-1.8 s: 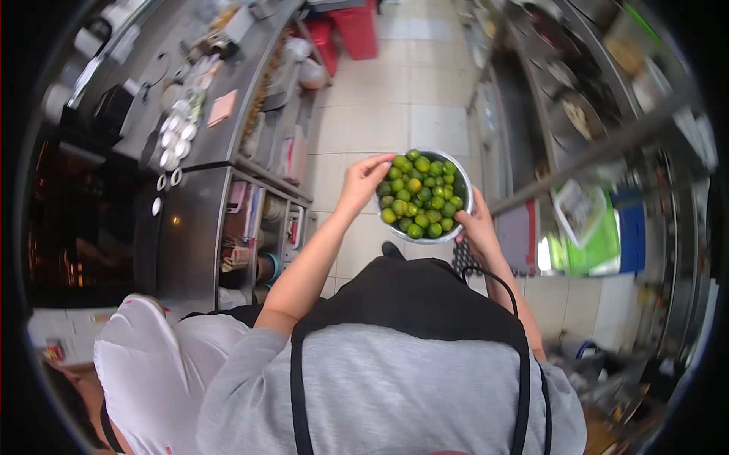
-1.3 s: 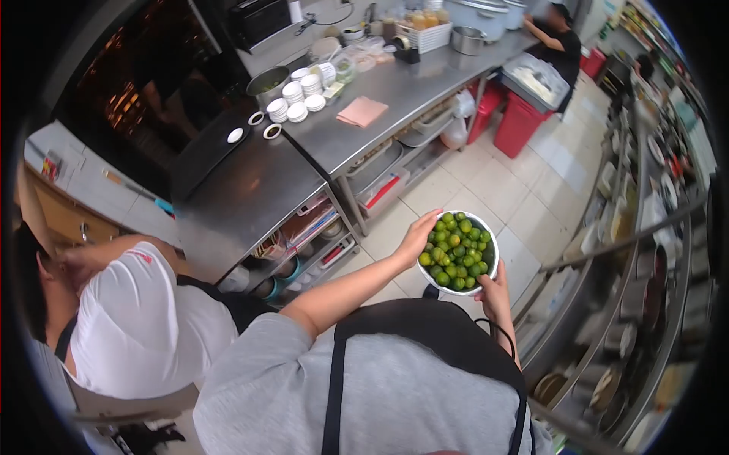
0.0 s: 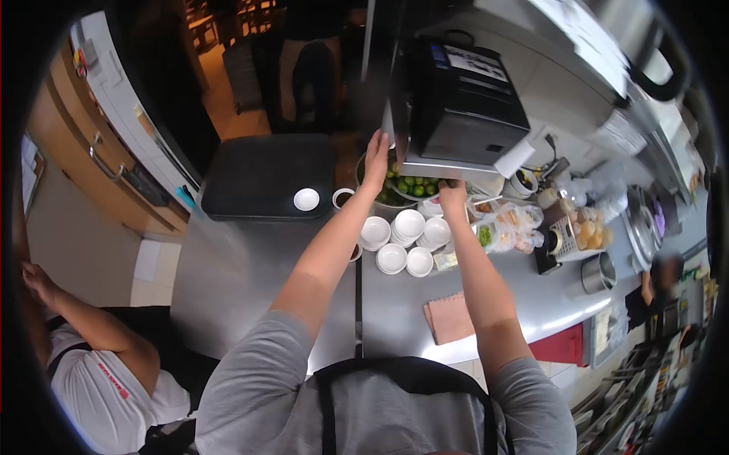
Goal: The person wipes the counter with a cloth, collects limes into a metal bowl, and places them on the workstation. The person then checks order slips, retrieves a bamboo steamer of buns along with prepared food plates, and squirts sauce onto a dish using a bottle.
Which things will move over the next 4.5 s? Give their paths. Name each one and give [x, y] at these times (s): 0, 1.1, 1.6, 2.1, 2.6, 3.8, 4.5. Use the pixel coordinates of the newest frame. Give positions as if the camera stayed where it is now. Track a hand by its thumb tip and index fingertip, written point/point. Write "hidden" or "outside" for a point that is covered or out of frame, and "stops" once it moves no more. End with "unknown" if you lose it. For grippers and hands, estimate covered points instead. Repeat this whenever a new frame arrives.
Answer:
metal mixing bowl: [419, 182] [451, 189] [412, 280] [505, 347] [595, 375] outside hidden
batch of green limes: [415, 184] [397, 189] [393, 177] stops
pink cloth: [449, 318] [449, 318] [454, 313] [496, 320] [570, 411] outside outside
left hand: [384, 133]/[380, 128] [394, 165]/[392, 162] [386, 279]/[388, 258] [488, 342]/[497, 326] [586, 374]/[590, 369] outside unknown
right hand: [441, 178]/[448, 165] [469, 187]/[480, 174] [448, 324]/[452, 314] [500, 346]/[502, 339] [581, 429]/[583, 422] outside outside

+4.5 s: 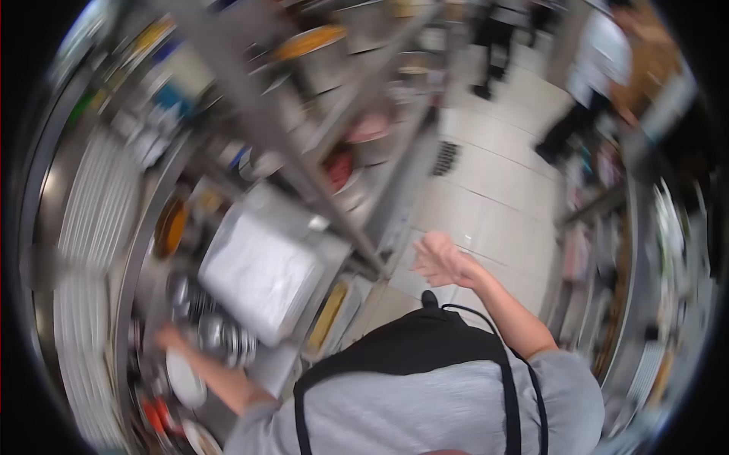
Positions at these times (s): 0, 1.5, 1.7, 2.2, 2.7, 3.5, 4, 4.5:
pink cloth: [435, 257] [626, 362] [637, 301] [652, 252] [661, 279] stops
white order slip: hidden hidden hidden hidden hidden [691, 224] [700, 246] hidden
left hand: [169, 321]/[163, 320] [606, 219]/[607, 219] [621, 181]/[622, 183] [685, 215]/[687, 216] unknown
right hand: [432, 247]/[422, 251] [627, 344]/[635, 349] [633, 290]/[643, 289] [649, 244]/[655, 241] [665, 273]/[668, 273] [693, 233]/[698, 240] [700, 255]/[702, 252] unknown

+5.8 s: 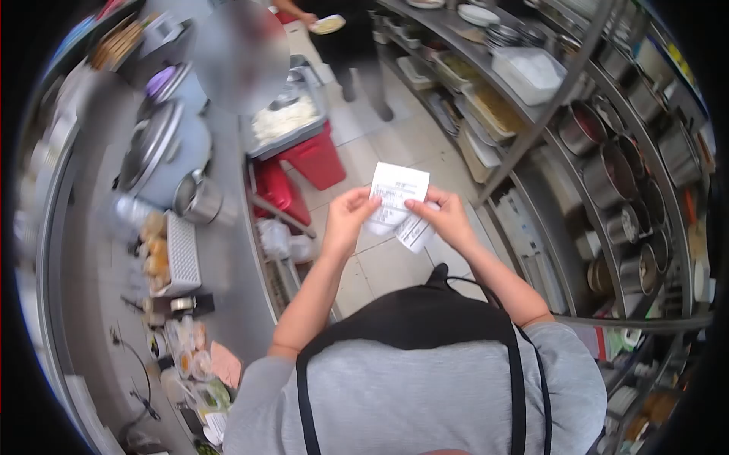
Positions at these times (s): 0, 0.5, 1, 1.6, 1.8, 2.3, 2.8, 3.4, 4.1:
white order slip: [400, 188] [513, 92] outside hidden hidden hidden hidden hidden hidden
white order slip: [415, 232] [546, 169] [566, 135] [576, 138] [596, 171] [600, 318] [608, 396] outside hidden
left hand: [380, 197]/[381, 189] [505, 80]/[503, 70] outside outside outside [614, 294]/[615, 303] [611, 397]/[611, 396] outside unknown
right hand: [410, 203]/[408, 203] [554, 164]/[550, 166] [572, 134]/[571, 139] [580, 145]/[582, 146] [591, 173]/[597, 173] [593, 324]/[603, 326] [602, 404]/[609, 403] outside unknown

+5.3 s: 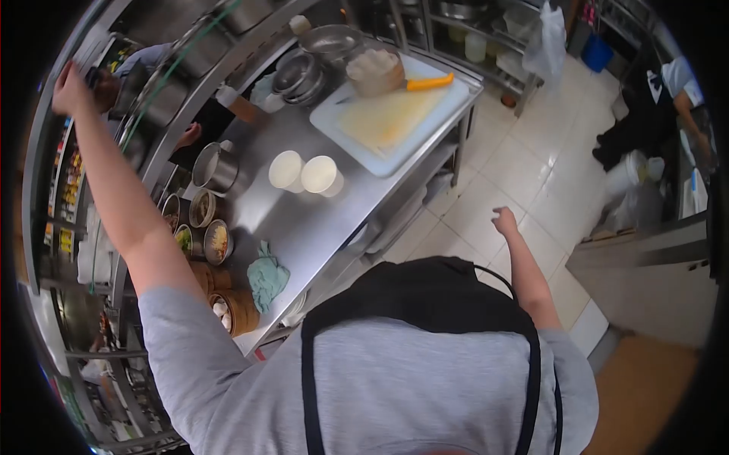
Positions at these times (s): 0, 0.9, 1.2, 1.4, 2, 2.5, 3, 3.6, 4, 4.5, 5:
bamboo steamer of buns: [375, 72] [375, 67] [371, 75] [362, 72] [318, 172] [274, 346] [248, 406] outside outside outside outside
round white plate: hidden hidden hidden hidden [501, 124] [303, 307] [264, 396] outside outside outside outside
left hand: [75, 60]/[73, 58] [358, 73]/[354, 81] [353, 85]/[349, 91] [342, 84]/[337, 89] [291, 201]/[294, 204] [270, 378]/[273, 373] [252, 446]/[259, 435] outside outside outside outside
right hand: [493, 217]/[494, 208] [416, 152]/[417, 145] [417, 147]/[420, 141] [426, 139]/[428, 136] [506, 97]/[504, 90] [269, 279]/[275, 288] [222, 388]/[227, 394] outside outside outside outside

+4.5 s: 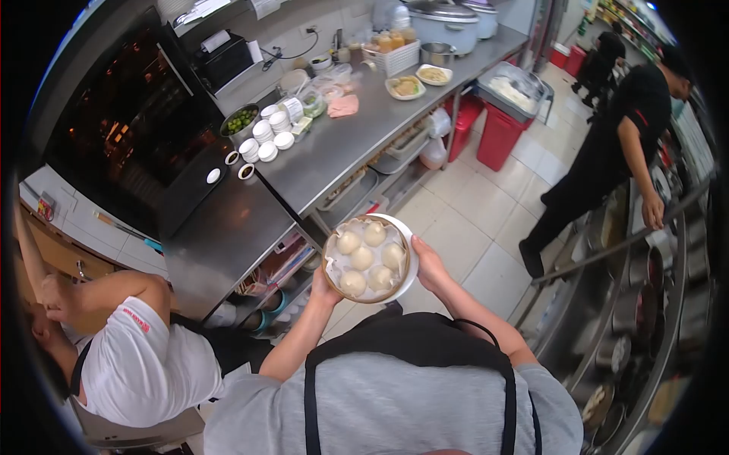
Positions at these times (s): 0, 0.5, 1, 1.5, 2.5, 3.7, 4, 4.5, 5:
bamboo steamer of buns: [366, 259] [321, 162] [327, 132] [328, 130] [328, 130] [328, 130] [328, 130] [320, 140] [303, 166]
round white plate: [374, 258] [328, 172] [331, 143] [333, 141] [333, 141] [333, 141] [333, 141] [325, 150] [310, 173]
brown sauce squeeze bottle: hidden [355, 58] [355, 58] [358, 54] [363, 90] [362, 52] [356, 56] stops
left hand: [329, 250]/[347, 242] [297, 168]/[307, 161] [300, 145]/[308, 143] [283, 165]/[288, 168] [279, 151]/[284, 154] [285, 145]/[289, 146] [291, 148]/[296, 150] [292, 142]/[301, 154] [276, 169]/[282, 179]
right hand: [415, 235]/[402, 234] [400, 142]/[397, 148] [368, 68]/[370, 66] [348, 48]/[353, 37] [347, 93]/[333, 92] [350, 42]/[359, 30] [349, 45]/[351, 38] [337, 119]/[334, 126] [348, 117]/[338, 112]

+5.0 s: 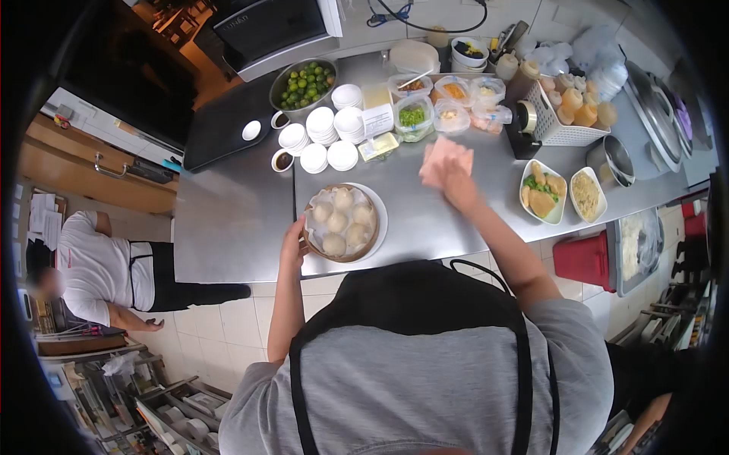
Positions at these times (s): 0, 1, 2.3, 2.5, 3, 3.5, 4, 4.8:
pink cloth: [445, 163] [426, 245] [479, 189] stops
bamboo steamer of buns: [341, 223] [354, 208] [354, 208] [354, 208] [354, 208] [352, 209] [256, 231] [212, 206]
round white plate: [350, 223] [361, 212] [362, 212] [362, 212] [362, 212] [356, 214] [264, 233] [219, 209]
small wooden tongs: hidden hidden [526, 238] [512, 261] [399, 194] [379, 181] [263, 199] [198, 183]
left hand: [301, 214]/[309, 217] [317, 196]/[315, 199] [305, 294]/[303, 291] [301, 279]/[299, 280] [305, 224]/[307, 224] [318, 210]/[325, 211] [241, 247]/[245, 239] [231, 228]/[232, 224]
right hand: [447, 179]/[440, 162] [446, 249]/[441, 249] [528, 237]/[524, 239] [519, 251]/[513, 256] [408, 186]/[417, 186] [392, 191]/[391, 201] [300, 218]/[303, 218] outside

